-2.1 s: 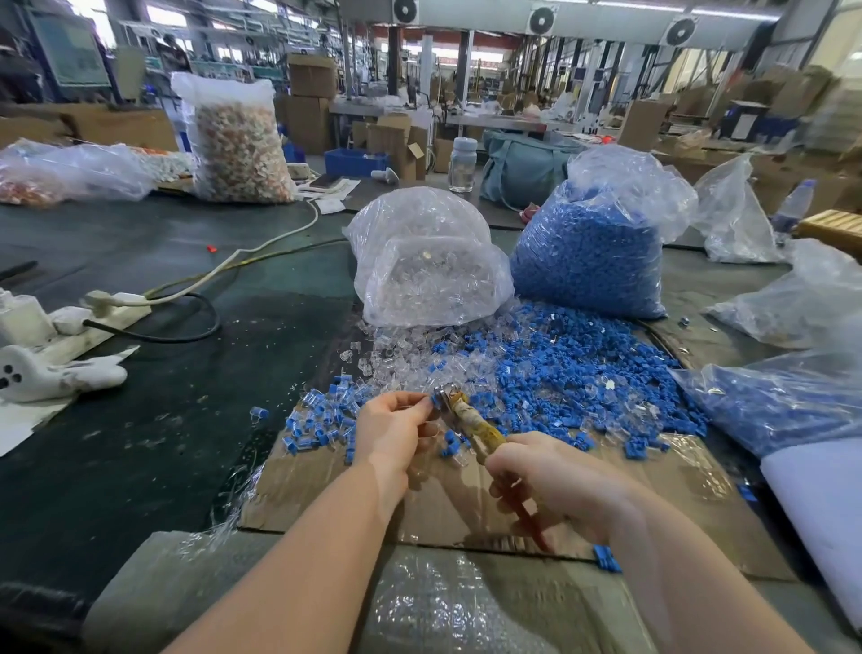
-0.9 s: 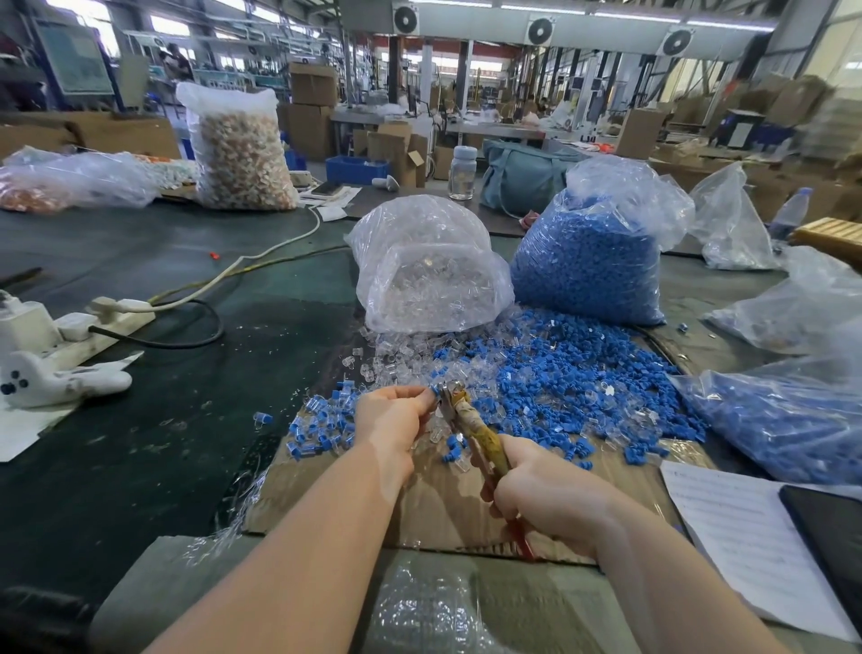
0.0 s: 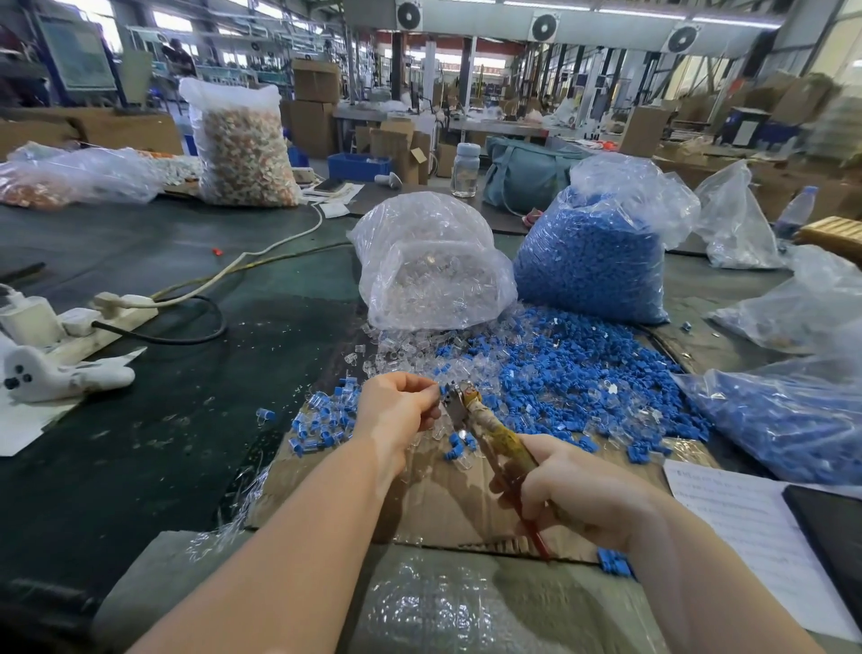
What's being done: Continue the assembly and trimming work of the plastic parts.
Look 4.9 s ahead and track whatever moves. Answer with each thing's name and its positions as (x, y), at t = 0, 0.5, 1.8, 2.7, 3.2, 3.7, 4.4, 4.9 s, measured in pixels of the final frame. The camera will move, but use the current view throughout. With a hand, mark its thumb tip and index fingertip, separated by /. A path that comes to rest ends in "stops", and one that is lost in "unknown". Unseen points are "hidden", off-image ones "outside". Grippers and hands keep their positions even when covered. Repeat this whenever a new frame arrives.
pliers with yellow and red handles: (493, 445) (489, 449) (566, 433) (581, 447) stops
small blue plastic insert: hidden hidden hidden hidden hidden (515, 468) (497, 462) (484, 458)
left hand: (434, 392)/(438, 389) (437, 394)/(443, 389) (406, 421)/(407, 389) (468, 455)/(466, 426) (475, 466)/(472, 438) (481, 469)/(469, 476) (475, 463)/(470, 459) (467, 462)/(471, 449)
right hand: (527, 511)/(498, 482) (516, 510)/(466, 462) (543, 438)/(579, 408) (488, 458)/(479, 446) (481, 458)/(488, 458) (503, 472)/(511, 462) (500, 465)/(497, 466) (488, 461)/(488, 463)

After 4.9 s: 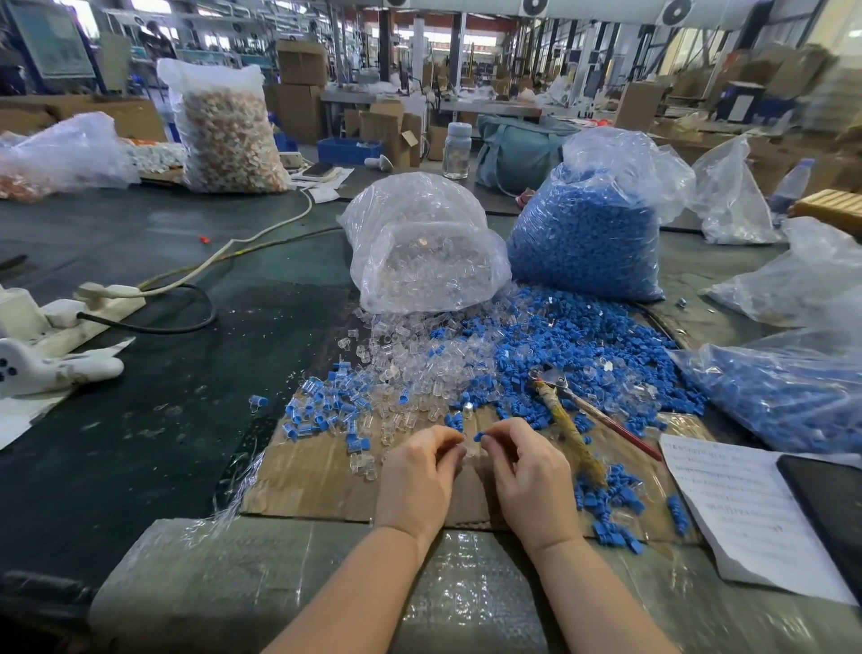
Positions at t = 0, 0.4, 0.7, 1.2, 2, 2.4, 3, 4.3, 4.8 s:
pliers with yellow and red handles: (576, 422) (576, 422) (576, 422) (576, 422) (576, 422) (567, 414) (525, 398) (486, 422) (483, 421)
small blue plastic insert: (480, 437) (471, 441) (466, 444) (465, 445) (461, 447) (460, 447) (443, 394) (435, 377) (435, 377)
small clear plastic housing: (462, 446) (458, 444) (456, 446) (457, 446) (457, 446) (455, 445) (437, 392) (431, 378) (430, 378)
left hand: (463, 442)/(466, 429) (455, 441)/(461, 441) (455, 442)/(459, 442) (454, 440)/(461, 437) (459, 441)/(465, 442) (455, 442)/(462, 440) (436, 396)/(440, 391) (423, 380)/(428, 377) (424, 381)/(428, 378)
right hand: (484, 440)/(484, 442) (476, 443)/(482, 452) (469, 457)/(483, 468) (471, 455)/(473, 448) (468, 459)/(466, 438) (553, 413)/(597, 394) (529, 427)/(532, 425) (509, 464)/(484, 448) (508, 465)/(477, 448)

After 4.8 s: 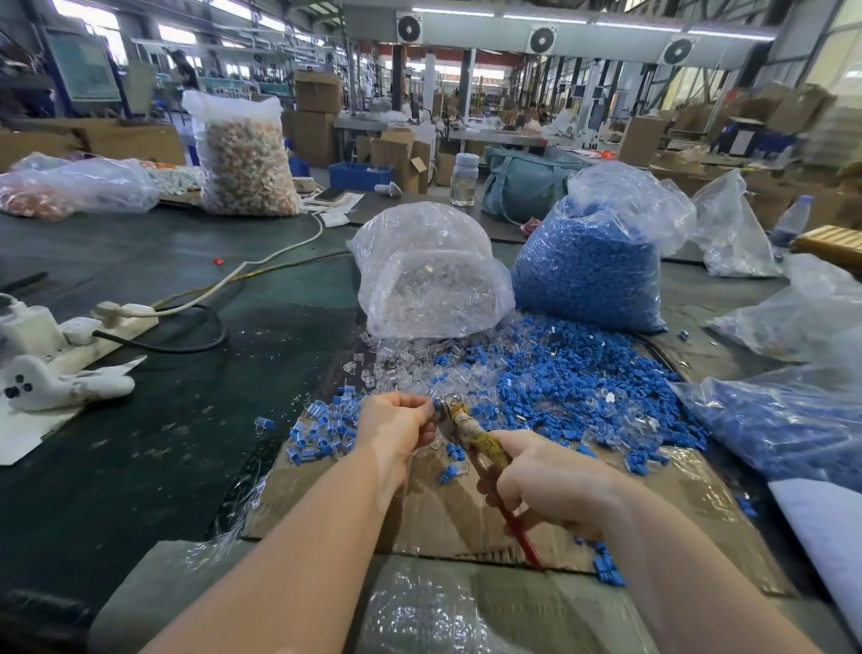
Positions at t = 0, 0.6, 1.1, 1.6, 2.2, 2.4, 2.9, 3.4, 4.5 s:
pliers with yellow and red handles: (485, 452) (479, 453) (528, 429) (565, 444) (578, 455) stops
left hand: (427, 408)/(432, 405) (420, 415)/(424, 410) (372, 409)/(373, 398) (401, 420)/(403, 393) (456, 463)/(458, 431) (460, 465)/(461, 430) (462, 469)/(462, 446) (445, 461)/(444, 423) (463, 465)/(471, 452)
right hand: (508, 496)/(478, 477) (491, 513)/(460, 454) (520, 466)/(529, 411) (544, 449)/(577, 413) (520, 458)/(514, 452) (520, 475)/(512, 465) (459, 455)/(453, 455) (461, 465)/(458, 465) (503, 462)/(498, 456)

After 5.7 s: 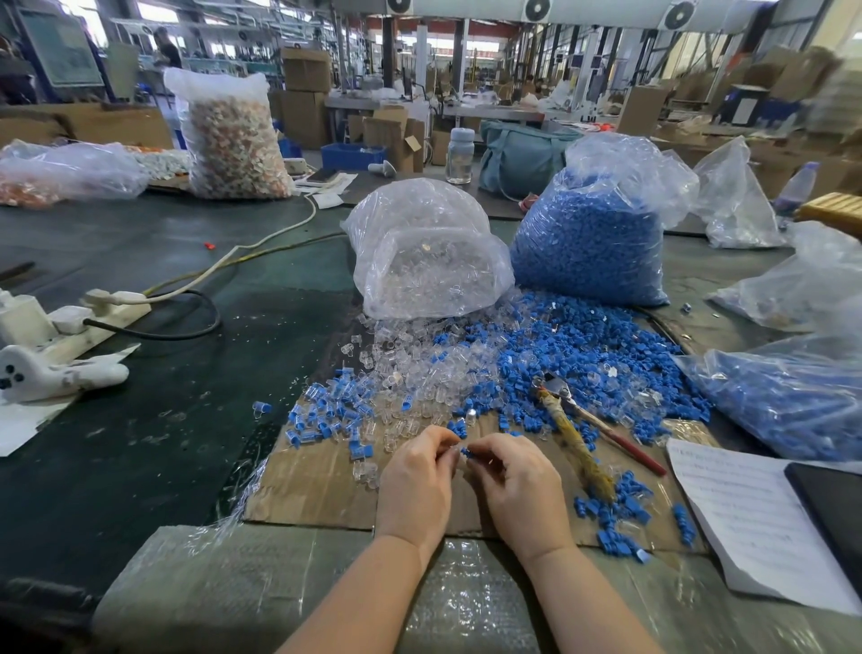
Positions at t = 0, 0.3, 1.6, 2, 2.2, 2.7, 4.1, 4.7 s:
pliers with yellow and red handles: (582, 430) (582, 430) (582, 430) (582, 430) (582, 430) (570, 424) (479, 409) (485, 410)
small blue plastic insert: (467, 453) (470, 452) (465, 454) (465, 455) (464, 456) (468, 452) (430, 370) (434, 370)
small clear plastic housing: (458, 449) (462, 452) (460, 451) (461, 452) (461, 453) (463, 451) (426, 373) (430, 373)
left hand: (457, 443)/(462, 438) (463, 448)/(468, 440) (459, 447)/(467, 447) (459, 449)/(469, 447) (459, 450)/(469, 448) (464, 447)/(471, 446) (419, 372)/(423, 365) (423, 376)/(428, 371)
right hand: (468, 459)/(463, 453) (476, 458)/(473, 455) (463, 462)/(459, 448) (464, 466)/(458, 447) (464, 467)/(457, 447) (546, 423)/(597, 398) (498, 457)/(477, 436) (508, 465)/(486, 440)

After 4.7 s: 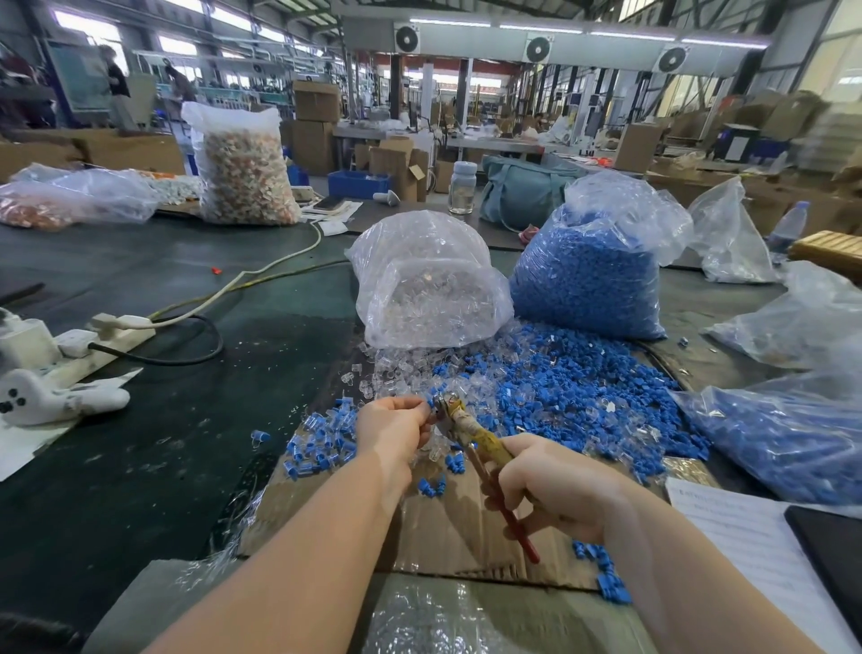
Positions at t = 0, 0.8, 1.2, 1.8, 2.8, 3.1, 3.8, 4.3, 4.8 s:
pliers with yellow and red handles: (482, 448) (485, 463) (535, 440) (580, 461) (594, 470) stops
left hand: (422, 409)/(427, 404) (425, 417)/(429, 414) (379, 424)/(383, 415) (421, 452)/(426, 427) (463, 471)/(474, 440) (465, 470)/(469, 460) (442, 466)/(447, 435) (441, 469)/(442, 443) (446, 462)/(449, 448)
right hand: (505, 504)/(483, 478) (509, 507)/(472, 483) (543, 477)/(528, 418) (558, 466)/(589, 434) (473, 476)/(465, 466) (480, 486)/(472, 475) (513, 472)/(518, 433) (502, 475)/(500, 469) (501, 475)/(499, 474)

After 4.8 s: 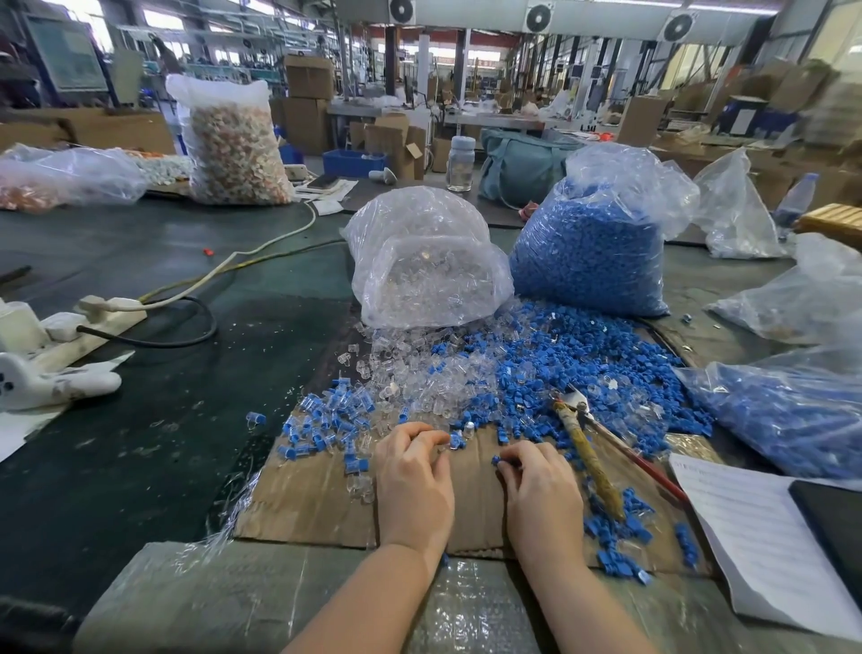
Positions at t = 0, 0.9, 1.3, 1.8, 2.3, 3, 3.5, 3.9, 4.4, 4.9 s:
small blue plastic insert: (497, 460) (497, 460) (495, 459) (495, 456) (502, 448) (485, 463) (480, 462) (479, 462) (478, 457) (477, 440)
small clear plastic housing: hidden hidden hidden hidden (483, 460) (476, 463) (473, 461) (474, 460) (474, 456) (472, 439)
left hand: (446, 442)/(449, 428) (460, 425)/(462, 424) (460, 447)/(472, 434) (463, 443)/(466, 429) (481, 453)/(490, 452) (473, 461)/(481, 455) (469, 461)/(481, 448) (468, 462)/(478, 455) (472, 456)/(476, 454) (474, 441)/(474, 437)
right hand: (502, 455)/(500, 453) (501, 453)/(502, 455) (504, 460)/(503, 462) (501, 458)/(500, 462) (509, 450)/(506, 458) (489, 464)/(488, 462) (485, 462)/(486, 460) (484, 467)/(472, 455) (481, 466)/(474, 448) (566, 447)/(619, 420)

